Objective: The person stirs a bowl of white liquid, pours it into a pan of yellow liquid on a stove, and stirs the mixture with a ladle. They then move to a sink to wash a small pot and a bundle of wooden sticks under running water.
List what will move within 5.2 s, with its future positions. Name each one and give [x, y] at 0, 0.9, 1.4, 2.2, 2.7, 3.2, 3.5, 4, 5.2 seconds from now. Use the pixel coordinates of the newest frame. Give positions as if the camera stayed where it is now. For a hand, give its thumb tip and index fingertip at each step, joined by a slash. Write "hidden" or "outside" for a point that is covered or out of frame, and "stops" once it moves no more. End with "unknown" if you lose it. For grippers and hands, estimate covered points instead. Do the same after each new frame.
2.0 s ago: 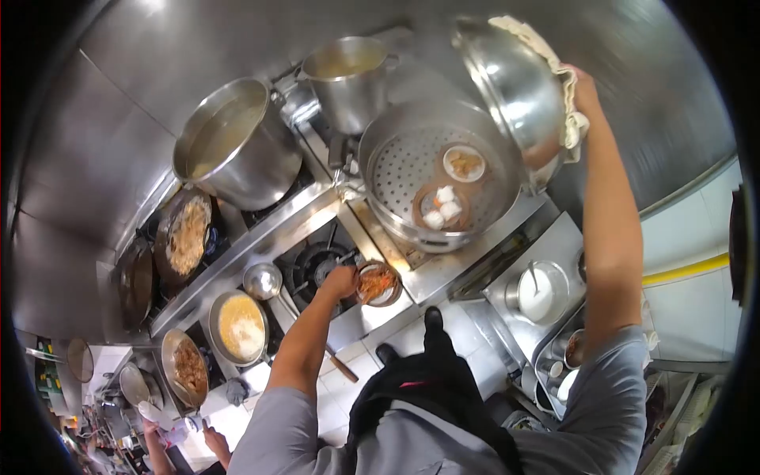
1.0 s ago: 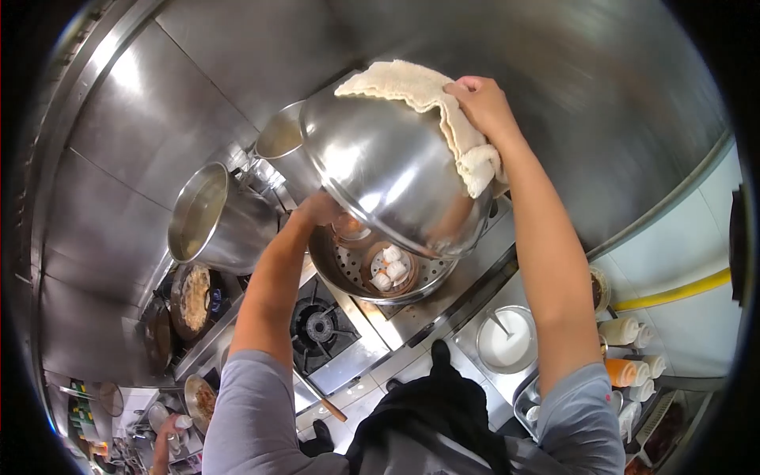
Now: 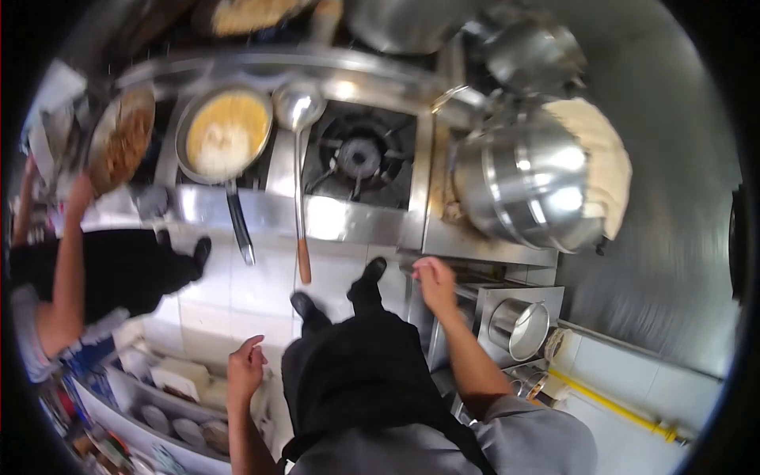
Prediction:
steel bowl of white liquid: [520, 328] [520, 328] [520, 328] [516, 323] [466, 351] [218, 437] [180, 467] outside outside
metal spoon: [531, 312] [531, 312] [531, 312] [491, 325] [455, 335] [214, 427] [192, 460] outside outside
left hand: [258, 350]/[262, 340] [258, 369]/[262, 362] [278, 278]/[277, 261] [314, 356]/[314, 344] [337, 425]/[340, 414] [204, 439]/[201, 432] [194, 466]/[194, 463] outside outside
right hand: [423, 264]/[419, 271] [446, 253]/[440, 251] [412, 399]/[412, 386] [495, 345]/[504, 350] [462, 387]/[481, 387] [256, 457]/[259, 451] [205, 471]/[195, 465] [200, 473]/[190, 468] outside

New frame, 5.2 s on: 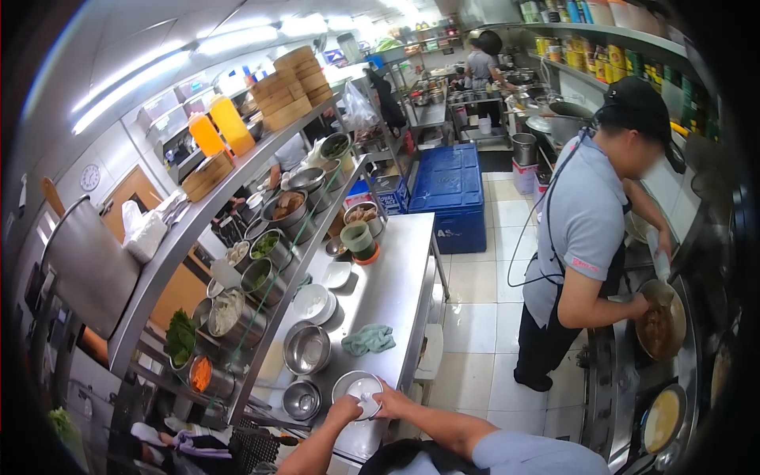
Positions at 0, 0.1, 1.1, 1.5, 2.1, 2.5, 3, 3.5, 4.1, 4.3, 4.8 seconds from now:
metal spoon: [359, 397] [357, 395] [354, 390] [353, 387] [343, 383] [354, 383] [343, 381] [341, 389] stops
left hand: [358, 407]/[358, 404] [350, 404]/[348, 402] [368, 394]/[369, 397] [353, 401]/[352, 398] [342, 387]/[344, 384] [356, 394]/[357, 393] [340, 387]/[340, 386] [339, 394]/[340, 389] [350, 399]/[350, 395] [366, 396]/[362, 392] [340, 393]/[340, 394]

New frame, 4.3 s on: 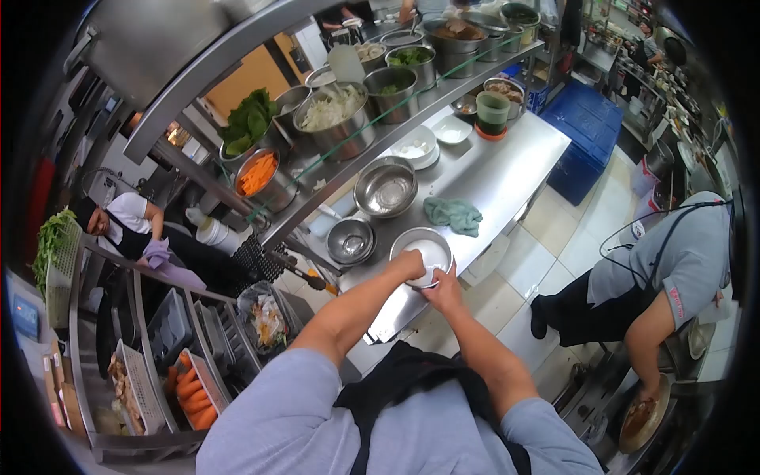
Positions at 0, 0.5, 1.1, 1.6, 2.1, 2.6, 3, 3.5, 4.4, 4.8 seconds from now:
metal spoon: [411, 254] [413, 254] [437, 265] [412, 257] [410, 265] [412, 260] [414, 255] [407, 254] [427, 253] [412, 243]
left hand: [420, 271]/[417, 263] [404, 257]/[401, 257] [423, 272]/[421, 271] [406, 255]/[405, 251] [402, 263]/[406, 263] [420, 270]/[416, 270] [396, 267]/[394, 266] [402, 259]/[403, 254] [411, 264]/[409, 262] [407, 247]/[403, 246]

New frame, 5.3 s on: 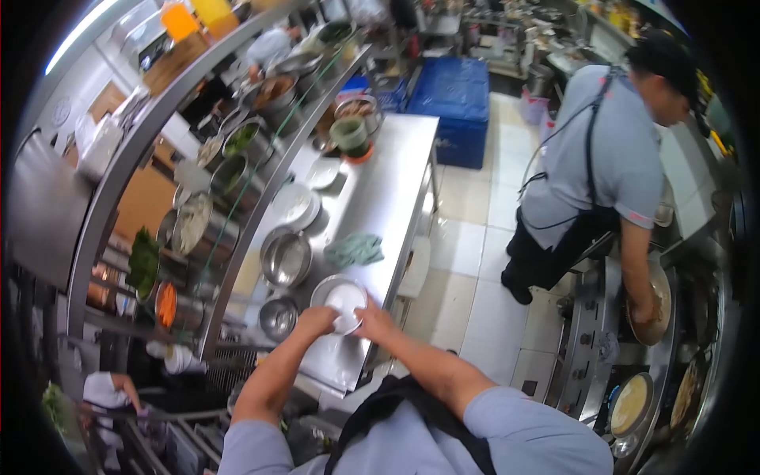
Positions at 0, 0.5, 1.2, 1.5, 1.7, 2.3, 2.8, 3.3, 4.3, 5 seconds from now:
steel bowl of white liquid: [340, 303] [341, 303] [339, 303] [340, 305] [339, 303] [366, 334] [513, 455] outside outside [648, 448]
metal spoon: [327, 298] [330, 299] [344, 303] [329, 311] [350, 314] [380, 353] outside outside outside [633, 462]
steel ladle with wooden handle: hidden hidden hidden hidden hidden [588, 455] [588, 455] [600, 454] [643, 386] [647, 408]
left hand: [332, 327]/[334, 321] [324, 305]/[322, 305] [344, 310]/[346, 307] [325, 316]/[322, 315] [343, 323]/[343, 322] [315, 328]/[321, 325] [465, 388]/[468, 386] [552, 468]/[562, 452] [616, 374]/[631, 371] [625, 407]/[624, 404]
right hand: [352, 329]/[360, 319] [355, 330]/[364, 321] [359, 332]/[360, 321] [357, 332]/[360, 320] [352, 330]/[356, 317] [366, 364]/[384, 358] outside outside outside [628, 456]/[630, 467]

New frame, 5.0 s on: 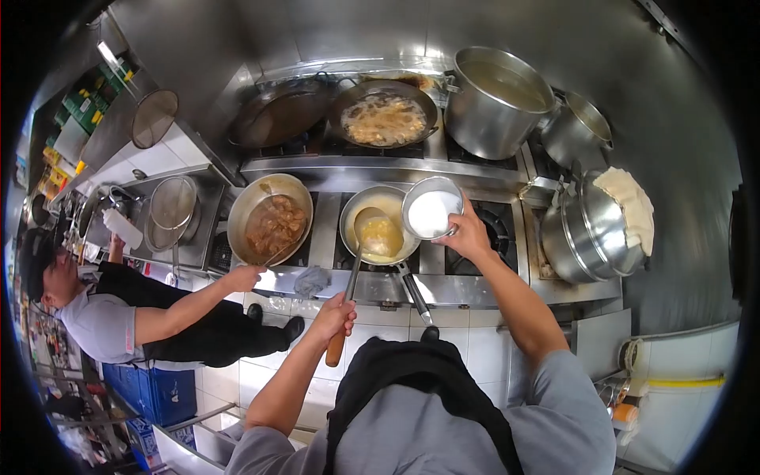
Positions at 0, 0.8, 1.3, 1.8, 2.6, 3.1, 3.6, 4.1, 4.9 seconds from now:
steel bowl of white liquid: [432, 208] [408, 192] [404, 190] [408, 187] [414, 189] [415, 190] [414, 190] [411, 189] [408, 193]
steel ladle with wooden handle: [355, 273] [369, 272] [336, 276] [373, 263] [349, 268] [372, 269] [351, 263] [374, 268] [368, 270]
left hand: [357, 304]/[355, 302] [370, 292]/[369, 292] [342, 308]/[342, 296] [376, 288]/[375, 285] [346, 295]/[334, 271] [366, 294]/[364, 296] [353, 297]/[344, 278] [365, 292]/[362, 294] [371, 299]/[371, 289]
right hand: [440, 244]/[458, 231] [421, 223]/[435, 209] [422, 221]/[427, 204] [426, 217]/[432, 202] [432, 220]/[434, 204] [433, 222]/[436, 204] [432, 223]/[434, 206] [429, 222]/[431, 203] [426, 223]/[428, 206]

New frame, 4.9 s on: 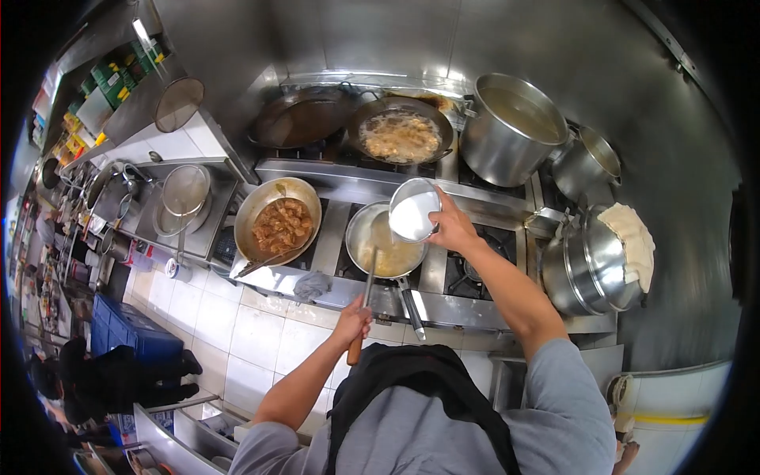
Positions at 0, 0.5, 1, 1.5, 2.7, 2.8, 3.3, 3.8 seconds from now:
steel ladle with wooden handle: [369, 280] [354, 282] [369, 277] [357, 281] [341, 276] [340, 276] [356, 287] [354, 277]
left hand: [369, 309]/[369, 299] [351, 310]/[355, 303] [371, 308]/[370, 297] [357, 309]/[358, 297] [340, 314]/[337, 296] [338, 310]/[333, 286] [347, 309]/[349, 307] [358, 307]/[359, 292]

